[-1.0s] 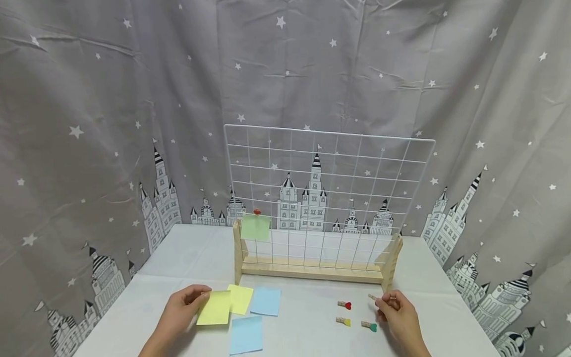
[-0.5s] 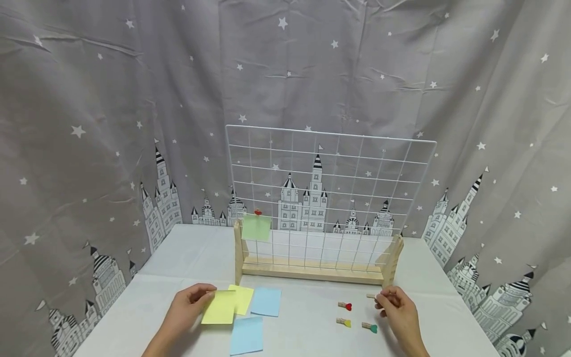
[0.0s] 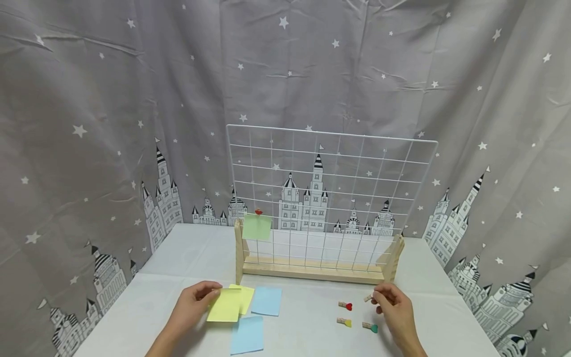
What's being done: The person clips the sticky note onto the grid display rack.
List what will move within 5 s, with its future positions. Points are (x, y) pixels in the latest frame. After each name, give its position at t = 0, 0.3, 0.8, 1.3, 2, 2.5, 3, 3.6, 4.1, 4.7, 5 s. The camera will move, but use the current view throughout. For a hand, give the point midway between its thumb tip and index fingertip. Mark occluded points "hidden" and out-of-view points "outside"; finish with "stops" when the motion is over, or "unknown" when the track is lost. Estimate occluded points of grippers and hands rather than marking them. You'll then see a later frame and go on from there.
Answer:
yellow sticky note: (225, 305) (228, 303) (235, 301) (237, 299) (245, 294) (253, 290) (260, 282) (269, 272) (274, 263) (281, 257) (282, 255)
small wooden clip: (369, 297) (369, 294) (365, 291) (361, 288) (356, 284) (351, 280) (342, 273) (333, 269) (330, 266) (324, 260) (322, 258)
left hand: (210, 288) (213, 285) (219, 282) (222, 280) (231, 276) (239, 271) (245, 264) (250, 258) (255, 252) (262, 242) (263, 240)
right hand: (363, 289) (362, 285) (356, 282) (351, 279) (344, 276) (339, 273) (330, 269) (322, 265) (321, 262) (316, 255) (313, 253)

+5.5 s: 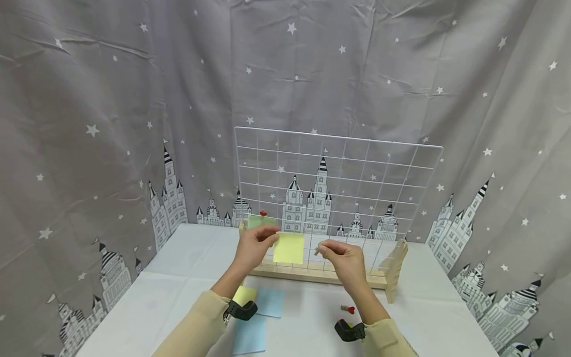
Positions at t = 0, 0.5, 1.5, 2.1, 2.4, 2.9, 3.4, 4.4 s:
yellow sticky note: (289, 248) (292, 241) (293, 236) stops
small wooden clip: (318, 250) (310, 238) (302, 225) (298, 221) stops
left hand: (269, 232) (270, 228) (273, 223) stops
right hand: (308, 246) (301, 233) (293, 220) (288, 216) stops

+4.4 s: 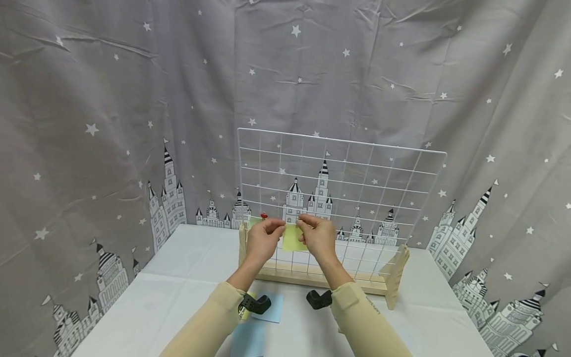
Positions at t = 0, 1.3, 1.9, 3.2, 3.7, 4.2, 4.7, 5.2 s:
left hand: (275, 225) (271, 228) (264, 232) (249, 240) (246, 244) (241, 250) (237, 255) (232, 265)
right hand: (288, 218) (289, 220) (295, 223) (310, 234) (316, 243) (323, 251) (331, 263) (338, 276)

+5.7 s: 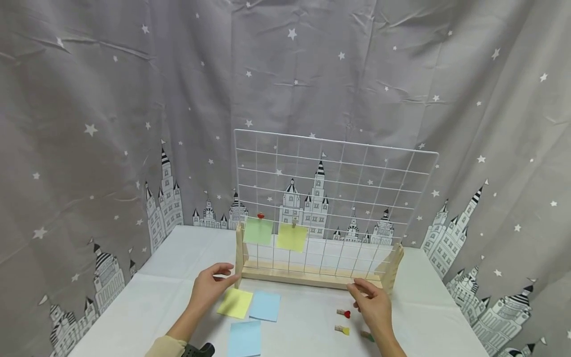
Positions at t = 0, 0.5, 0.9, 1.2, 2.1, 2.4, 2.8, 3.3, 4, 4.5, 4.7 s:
left hand: (225, 270) (223, 273) (221, 276) (220, 278) (219, 284) (219, 285) (219, 287) (221, 289) stops
right hand: (340, 282) (343, 288) (348, 293) (350, 297) (356, 312) (358, 318) (356, 324) (356, 327) (359, 333) stops

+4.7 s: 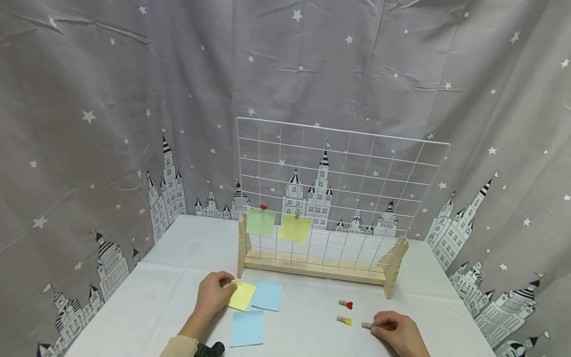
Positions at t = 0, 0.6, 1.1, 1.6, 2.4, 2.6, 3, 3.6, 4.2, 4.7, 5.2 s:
yellow sticky note: (240, 295) (240, 295) (241, 294) (240, 290) (243, 278) (247, 280) (257, 279) (270, 274) (285, 273) (294, 268) (302, 261)
wooden clip with green heart: (368, 325) (367, 324) (370, 318) (371, 321) (379, 309) (378, 306) (373, 302) (368, 294) (365, 283) (360, 273) (355, 264)
left hand: (224, 283) (222, 282) (222, 281) (219, 276) (222, 265) (227, 266) (237, 265) (252, 262) (266, 257) (277, 253) (283, 246)
right hand: (361, 325) (359, 323) (364, 318) (364, 315) (365, 304) (364, 302) (360, 298) (356, 289) (353, 278) (349, 270) (344, 261)

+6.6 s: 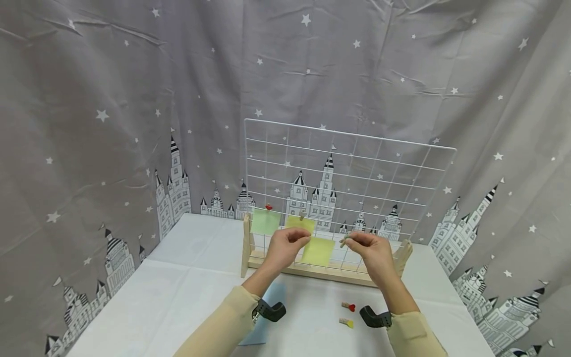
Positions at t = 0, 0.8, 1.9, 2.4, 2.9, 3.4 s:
yellow sticky note: (319, 251) (323, 245) (328, 239) stops
wooden clip with green heart: (344, 241) (341, 234) (336, 226) stops
left hand: (299, 236) (302, 232) (307, 226) stops
right hand: (335, 239) (332, 232) (328, 223) stops

